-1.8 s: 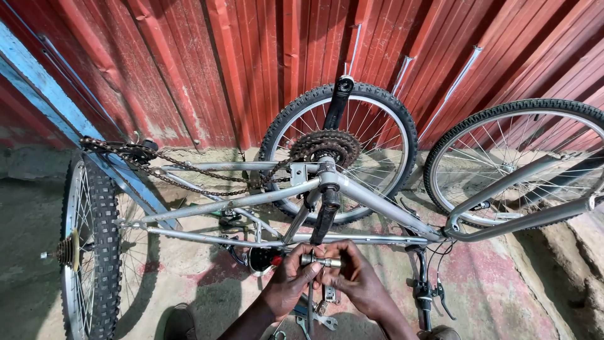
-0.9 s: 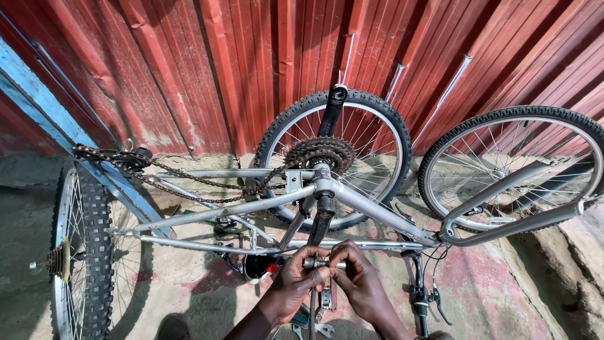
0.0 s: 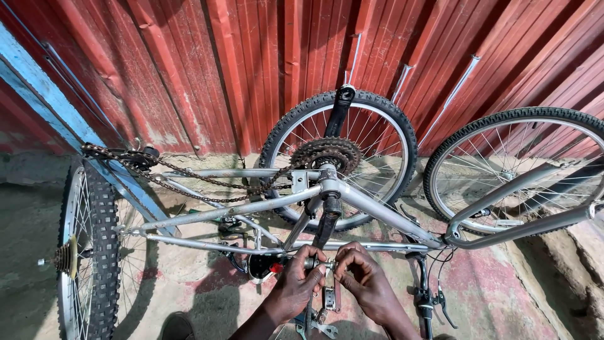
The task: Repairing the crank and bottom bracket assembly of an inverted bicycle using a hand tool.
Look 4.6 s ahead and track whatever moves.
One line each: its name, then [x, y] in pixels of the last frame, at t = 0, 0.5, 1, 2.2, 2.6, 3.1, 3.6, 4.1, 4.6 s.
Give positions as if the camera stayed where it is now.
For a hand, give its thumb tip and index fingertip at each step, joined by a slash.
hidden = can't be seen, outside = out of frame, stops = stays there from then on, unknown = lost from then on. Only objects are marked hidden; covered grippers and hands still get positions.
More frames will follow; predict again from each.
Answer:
crank puller socket tool with black handle: [316, 266] [317, 266] [319, 265] [318, 264] [317, 262] [339, 260] [339, 265] [337, 266] [338, 279]
left hand: [326, 268]/[324, 260] [324, 271]/[325, 262] [325, 272]/[324, 260] [321, 273]/[322, 259] [323, 270]/[320, 256] [322, 257]/[328, 238] [325, 270]/[329, 258] [323, 264]/[328, 258] [324, 264]/[337, 260]
right hand: [333, 277]/[340, 279] [337, 260]/[336, 273] [323, 285]/[325, 255] [341, 259]/[339, 272] [337, 265]/[338, 253] [352, 265]/[332, 285] [338, 270]/[325, 288] [332, 272]/[331, 298] [324, 274]/[314, 283]

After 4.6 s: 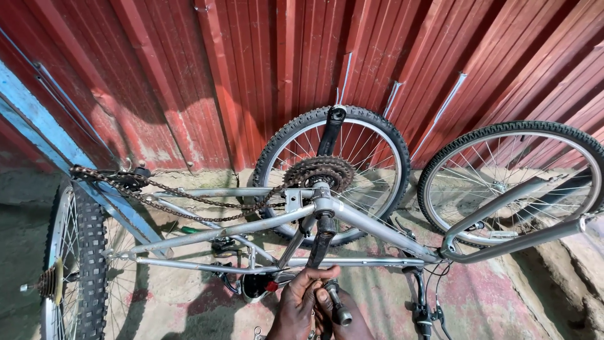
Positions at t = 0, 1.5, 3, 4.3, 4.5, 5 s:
crank puller socket tool with black handle: [335, 297] [335, 260] [339, 262] stops
black bicycle crank arm: [321, 244] [300, 247] [291, 249] [291, 247] [292, 249] [293, 244]
left hand: [320, 283]/[334, 278] [284, 264]/[280, 248] [251, 247]/[263, 229] [254, 257]/[266, 223] [254, 250]/[265, 223] [259, 246]/[268, 223]
right hand: [320, 292]/[311, 302] [330, 248]/[304, 262] [336, 261]/[334, 257] [334, 284]/[333, 259] [378, 262]/[369, 256] [265, 283]/[283, 243]

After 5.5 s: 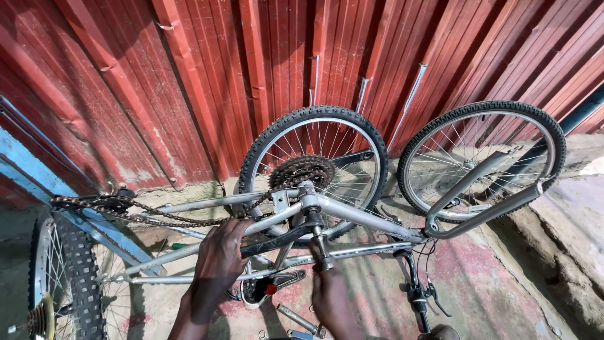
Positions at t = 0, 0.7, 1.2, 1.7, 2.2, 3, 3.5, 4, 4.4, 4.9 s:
crank puller socket tool with black handle: [322, 250] [336, 225] [316, 243] [334, 239] [333, 226] [348, 275] [343, 267] [326, 286] [316, 244] [318, 244]
left hand: [237, 243]/[252, 222] [242, 249]/[252, 221] [237, 254]/[245, 233] [249, 256]/[254, 238] [242, 257]/[248, 239] [236, 254]/[246, 234] stops
right hand: [316, 275]/[311, 247] [357, 210]/[350, 212] [281, 267]/[280, 258] [343, 239]/[317, 241] [338, 216]/[346, 212] [345, 267]/[332, 264] [358, 299]/[346, 280] [341, 268]/[313, 263] [316, 242]/[310, 242] [309, 243]/[304, 243]

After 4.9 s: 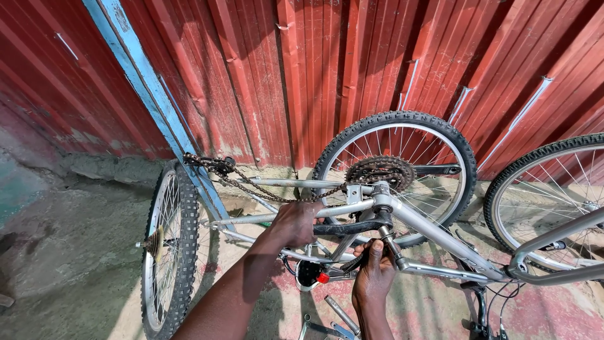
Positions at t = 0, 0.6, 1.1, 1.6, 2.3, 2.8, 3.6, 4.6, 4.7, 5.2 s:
crank puller socket tool with black handle: [387, 246] [385, 246] [386, 249] [387, 245] [383, 240] [392, 249] [405, 238] [403, 246] [399, 246] [391, 244]
right hand: [378, 242]/[372, 241] [375, 239]/[374, 240] [380, 238]/[362, 240] [393, 247]/[398, 249] [335, 268]/[348, 250] [421, 260]/[409, 251] [433, 227]/[443, 227] [423, 233]/[418, 230] [427, 233]/[422, 230] [357, 237]/[363, 213]

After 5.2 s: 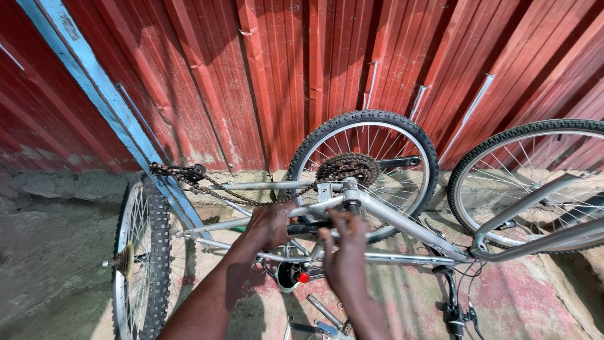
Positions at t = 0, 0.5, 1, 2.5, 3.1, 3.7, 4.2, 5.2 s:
crank puller socket tool with black handle: [359, 236] [352, 235] [358, 241] [367, 229] [357, 238] [366, 232] [358, 239] [410, 317]
right hand: [324, 232]/[328, 209] [334, 252]/[326, 239] [366, 233]/[357, 229] [403, 222]/[397, 219] [334, 250]/[334, 234] [385, 219]/[381, 211] [309, 252]/[312, 246] [355, 220]/[349, 227]

